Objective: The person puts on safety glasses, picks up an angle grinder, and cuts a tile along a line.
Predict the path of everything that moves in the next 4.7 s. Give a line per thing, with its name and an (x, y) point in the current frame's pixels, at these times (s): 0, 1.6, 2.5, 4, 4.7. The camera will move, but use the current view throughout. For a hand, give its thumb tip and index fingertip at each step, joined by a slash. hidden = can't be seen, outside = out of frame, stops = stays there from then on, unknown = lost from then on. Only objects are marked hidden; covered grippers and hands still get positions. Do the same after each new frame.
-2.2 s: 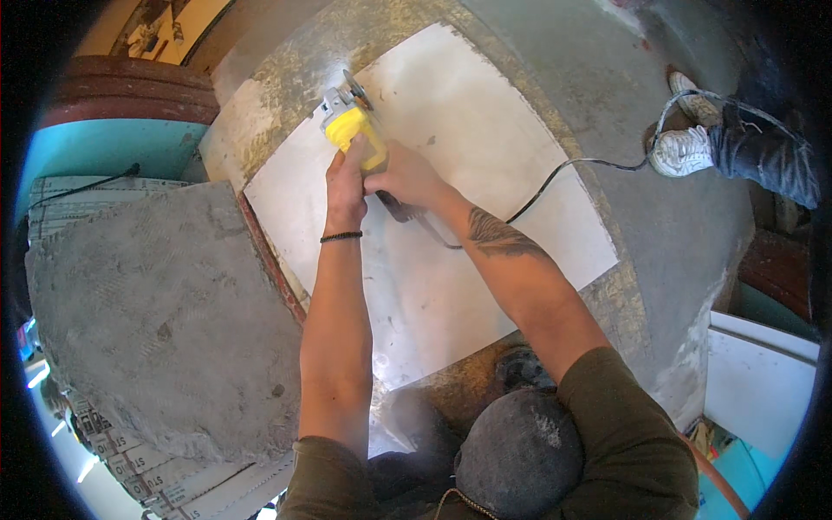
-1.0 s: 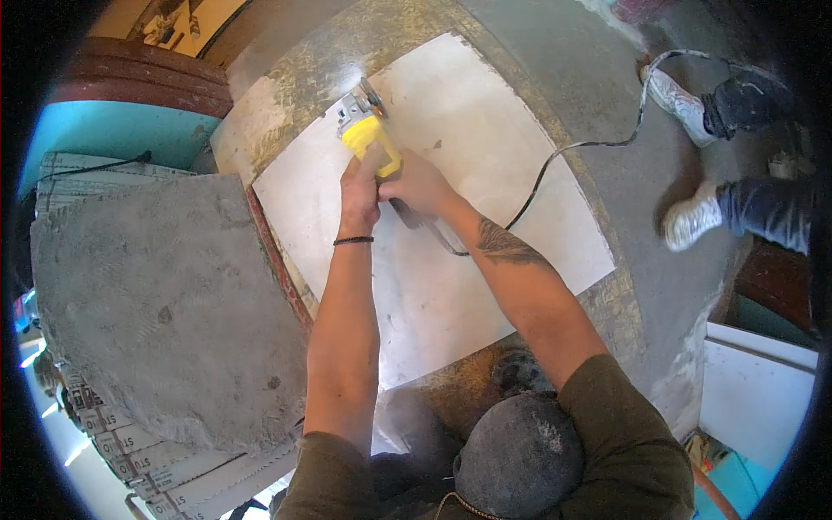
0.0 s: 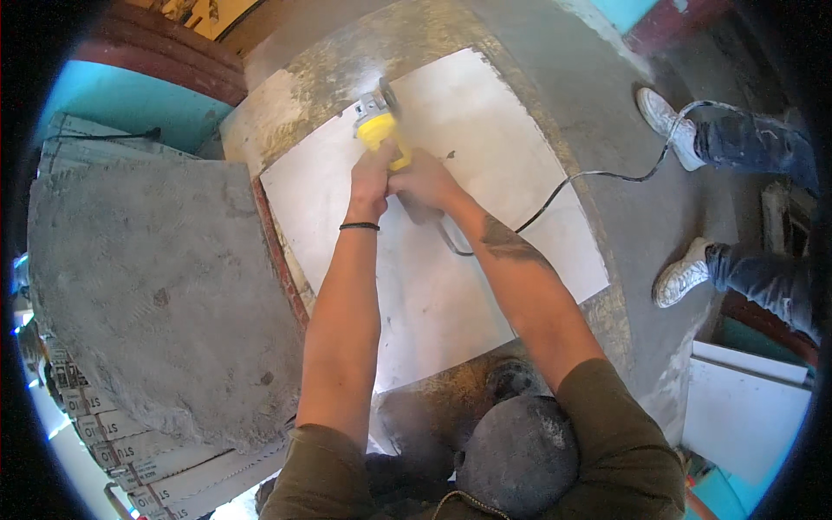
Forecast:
yellow corded angle grinder: (385, 139) (385, 148) (386, 149) (373, 120) (376, 127)
left hand: (390, 136)/(394, 140) (392, 142)/(395, 143) (392, 143)/(396, 145) (375, 113)/(379, 117) (377, 120)/(381, 122)
right hand: (393, 183)/(397, 170) (390, 193)/(414, 164) (387, 195)/(412, 166) (372, 159)/(393, 134) (373, 166)/(395, 142)

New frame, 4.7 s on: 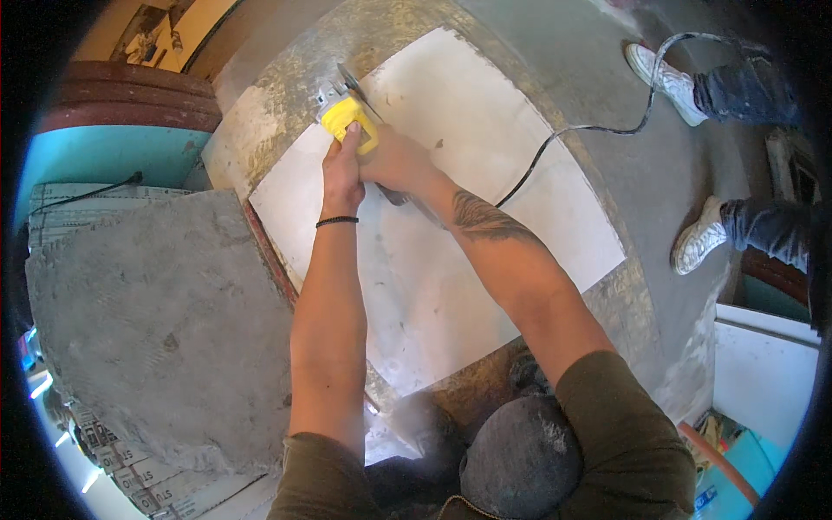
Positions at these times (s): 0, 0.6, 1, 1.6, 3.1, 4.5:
yellow corded angle grinder: (355, 127) (359, 136) (361, 138) (364, 143) (373, 152) (370, 150)
left hand: (354, 120)/(361, 121) (362, 129)/(366, 130) (362, 132)/(368, 132) (367, 137)/(372, 137) (377, 148)/(380, 144) (373, 145)/(377, 146)
right hand: (359, 168)/(378, 139) (365, 179)/(386, 149) (366, 183)/(387, 151) (369, 186)/(390, 157) (378, 198)/(396, 162) (376, 197)/(396, 163)

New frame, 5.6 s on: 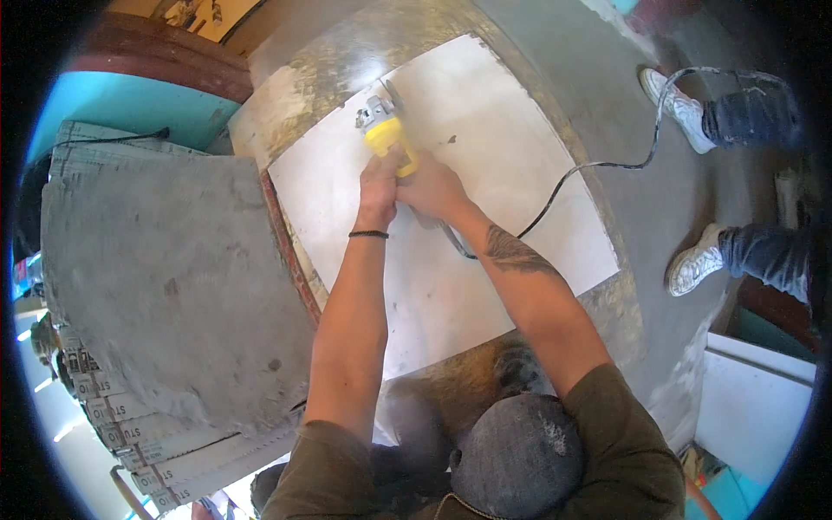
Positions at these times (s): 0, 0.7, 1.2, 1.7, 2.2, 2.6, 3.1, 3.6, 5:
yellow corded angle grinder: (391, 144) (397, 151) (395, 150) (393, 147) (401, 158) (399, 156) (396, 149) (404, 160) (405, 158)
left hand: (397, 141)/(401, 142) (402, 150)/(407, 148) (400, 146)/(403, 149) (400, 140)/(404, 147) (405, 152)/(410, 156) (404, 149)/(409, 156) (401, 143)/(406, 151) (410, 156)/(414, 160) (411, 155)/(413, 162)
right hand: (392, 188)/(413, 156) (396, 195)/(420, 166) (396, 196)/(421, 163) (399, 192)/(421, 162) (400, 202)/(426, 171) (402, 201)/(426, 168) (400, 196)/(419, 162) (407, 208)/(429, 176) (409, 209)/(426, 174)

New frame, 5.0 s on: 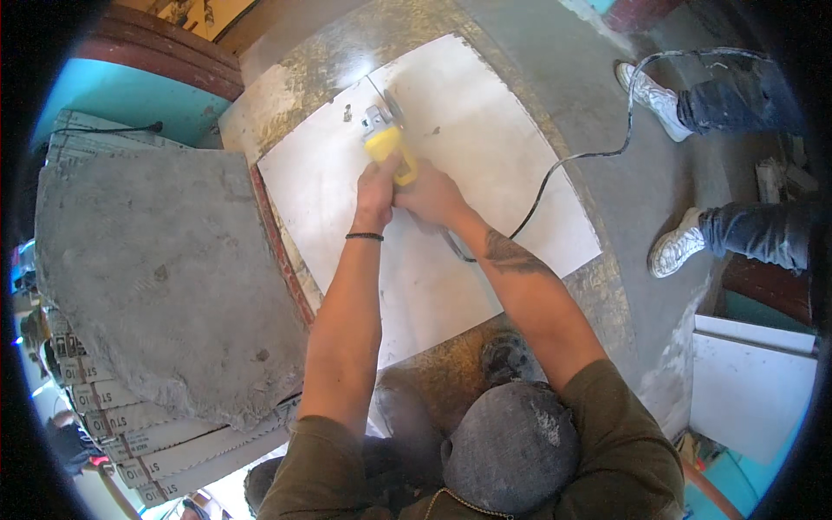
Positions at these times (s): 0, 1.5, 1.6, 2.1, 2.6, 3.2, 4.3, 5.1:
yellow corded angle grinder: (391, 151) (396, 159) (396, 160) (397, 161) (393, 158) (397, 161) (396, 163) (404, 172)
left hand: (397, 147)/(399, 155) (401, 154)/(405, 160) (402, 156)/(405, 162) (402, 157)/(404, 163) (398, 152)/(402, 161) (404, 158)/(407, 164) (400, 150)/(397, 162) (406, 161)/(403, 174)

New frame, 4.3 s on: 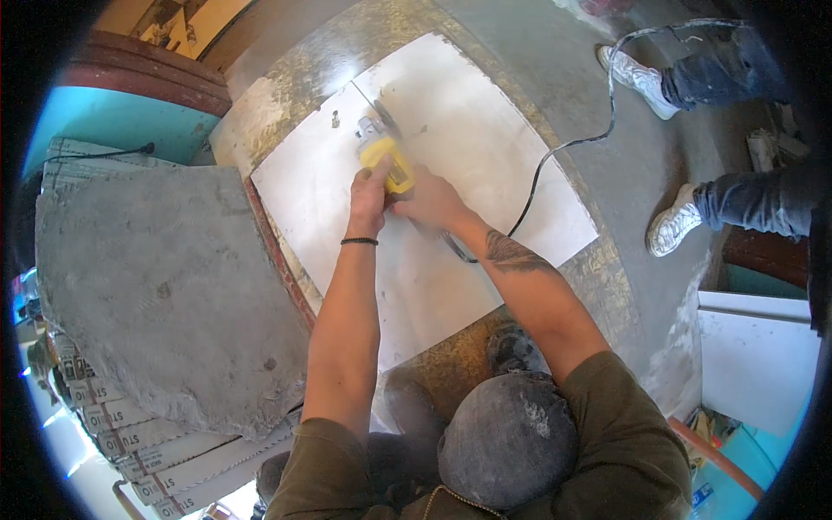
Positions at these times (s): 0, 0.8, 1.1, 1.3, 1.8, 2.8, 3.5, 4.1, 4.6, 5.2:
yellow corded angle grinder: (387, 164) (396, 172) (393, 171) (391, 168) (395, 173) (400, 173) (402, 182) stops
left hand: (390, 151)/(389, 163) (397, 161)/(395, 175) (395, 159)/(390, 171) (393, 157)/(389, 169) (397, 163)/(396, 175) (396, 163)/(402, 166) (400, 170)/(398, 179) (397, 168)/(395, 178) (399, 167)/(399, 175) (405, 181)/(401, 179)
right hand: (398, 207)/(409, 171) (407, 220)/(419, 184) (404, 217)/(417, 181) (402, 214)/(415, 180) (405, 218)/(420, 184) (406, 216)/(421, 182) (403, 223)/(423, 194) (402, 224)/(422, 193) (404, 223)/(424, 188) (409, 226)/(426, 192)

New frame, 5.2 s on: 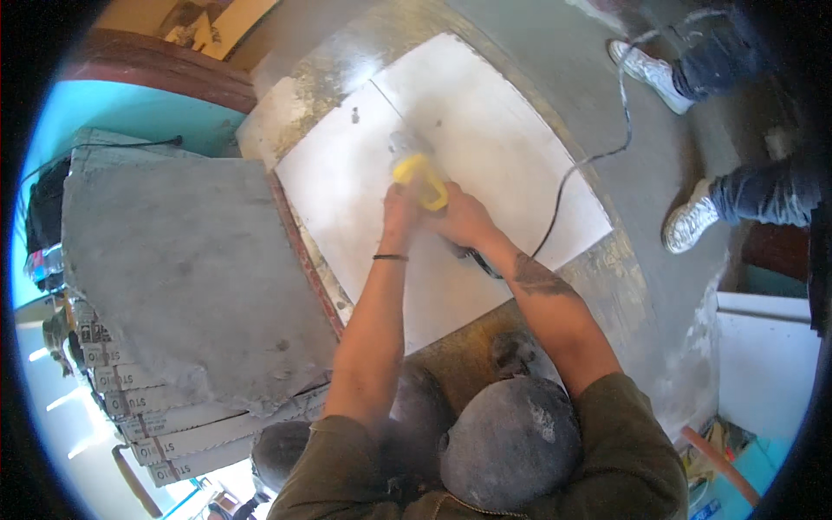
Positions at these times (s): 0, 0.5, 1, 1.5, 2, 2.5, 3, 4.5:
yellow corded angle grinder: (421, 179) (424, 179) (423, 185) (423, 186) (423, 182) (424, 186) (427, 193) (446, 199)
left hand: (420, 177)/(417, 176) (422, 168)/(420, 173) (420, 175)/(416, 183) (420, 179)/(422, 182) (423, 173)/(420, 178) (429, 190)/(419, 179) (423, 184)/(421, 188) (429, 193)/(426, 191)
right hand: (423, 219)/(440, 188) (428, 217)/(444, 188) (432, 227)/(445, 194) (421, 227)/(442, 196) (429, 225)/(447, 194) (431, 227)/(444, 196) (434, 236)/(444, 200) (434, 241)/(452, 206)

